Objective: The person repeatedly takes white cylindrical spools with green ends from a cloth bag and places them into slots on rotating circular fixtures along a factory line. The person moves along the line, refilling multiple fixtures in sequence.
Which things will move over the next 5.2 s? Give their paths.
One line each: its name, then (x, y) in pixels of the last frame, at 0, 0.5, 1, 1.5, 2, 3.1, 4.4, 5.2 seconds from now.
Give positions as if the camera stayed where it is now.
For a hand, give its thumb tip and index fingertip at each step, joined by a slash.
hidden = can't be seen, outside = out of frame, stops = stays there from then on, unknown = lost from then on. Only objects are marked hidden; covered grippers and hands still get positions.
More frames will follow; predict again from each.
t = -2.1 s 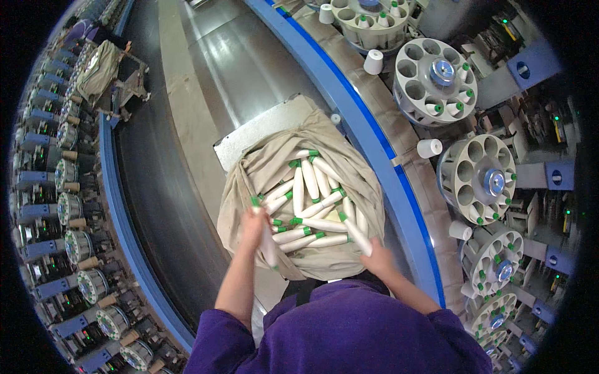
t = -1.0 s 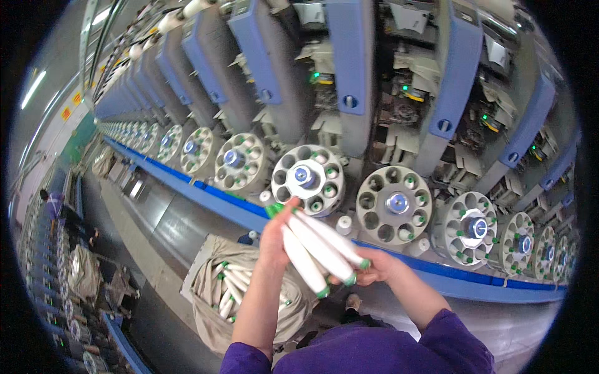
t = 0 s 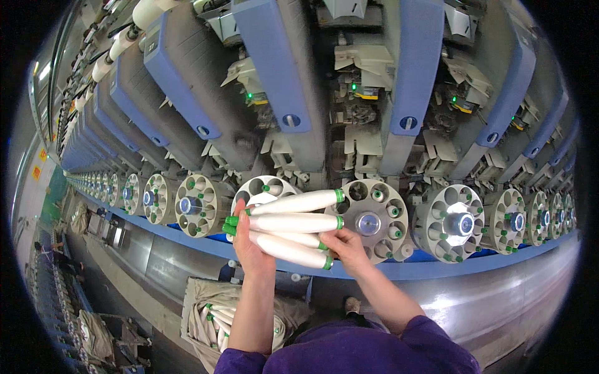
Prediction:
bunch of white spools with green ends: (288, 227) (267, 234) (290, 244) (304, 247) (335, 230) (353, 219) stops
bunch of white spools with green ends: hidden hidden hidden hidden hidden hidden (240, 337) (200, 311)
cart with beige cloth bag of spools: (241, 323) (241, 323) (241, 323) (241, 323) (241, 323) (221, 323) (188, 296) (188, 296)
left hand: (241, 214)/(240, 200) (214, 224)/(217, 207) (242, 232)/(244, 216) (258, 233)/(262, 221) (332, 220)/(317, 210) (255, 341)/(253, 343) (233, 345)/(232, 344) (191, 292)/(198, 285)
right hand: (324, 240)/(321, 237) (318, 263)/(326, 278) (394, 214)/(388, 209) (398, 210)/(397, 202) (384, 229)/(379, 237) (377, 209)/(386, 206) (273, 343)/(279, 339) (213, 300)/(219, 287)

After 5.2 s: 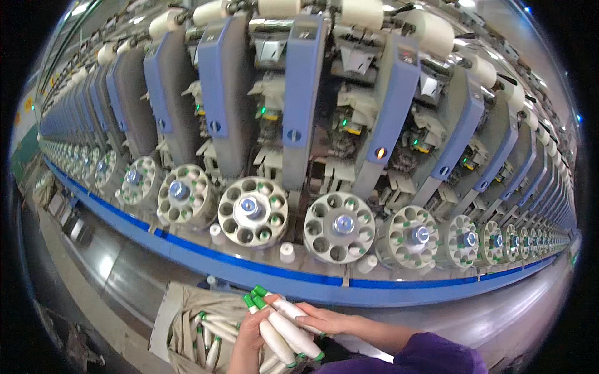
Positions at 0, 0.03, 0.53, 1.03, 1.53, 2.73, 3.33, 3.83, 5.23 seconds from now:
bunch of white spools with green ends: (284, 329) (285, 324) (295, 233) (296, 194) (271, 213) (272, 224) (297, 230) (325, 225) (325, 225)
cart with beige cloth bag of spools: (217, 335) (217, 335) (217, 335) (217, 335) (217, 335) (217, 335) (217, 335) (217, 335) (162, 310)
left hand: (259, 310)/(265, 301) (261, 301)/(266, 292) (269, 205)/(273, 196) (277, 164)/(276, 157) (251, 185)/(250, 178) (245, 206)/(242, 196) (295, 215)/(286, 208) (356, 226)/(358, 231) (194, 334)/(193, 332)
right hand: (301, 313)/(296, 301) (302, 310)/(295, 297) (402, 165)/(397, 169) (373, 153)/(376, 155) (348, 209)/(347, 212) (374, 223)/(372, 227) (359, 217)/(355, 223) (380, 205)/(373, 213) (246, 286)/(247, 286)

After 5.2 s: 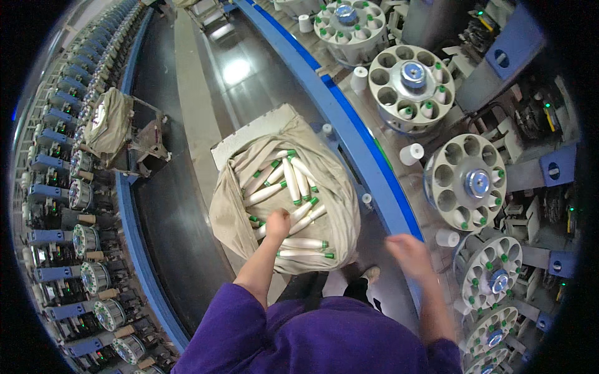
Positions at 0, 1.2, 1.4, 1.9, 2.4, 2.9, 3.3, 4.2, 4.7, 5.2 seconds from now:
bunch of white spools with green ends: hidden (289, 183) (294, 187) (334, 183) (426, 140) (446, 127) (432, 117) (428, 102) (436, 111) (456, 127)
cart with beige cloth bag of spools: (284, 194) (289, 158) stops
left hand: (291, 217)/(291, 213) (273, 192)/(270, 180) (278, 188)/(277, 177) (328, 137)/(343, 153) (425, 91)/(426, 85) (444, 82)/(440, 76) (431, 70)/(427, 65) (421, 60)/(417, 52) (426, 65)/(424, 60) (452, 82)/(447, 77)
right hand: (396, 246)/(394, 242) (295, 201)/(306, 191) (301, 221)/(309, 218) (341, 210)/(339, 194) (473, 214)/(462, 229) (495, 209)/(494, 216) (448, 160)/(444, 161) (429, 163)/(415, 159) (483, 244)/(479, 244) (466, 202)/(458, 205)

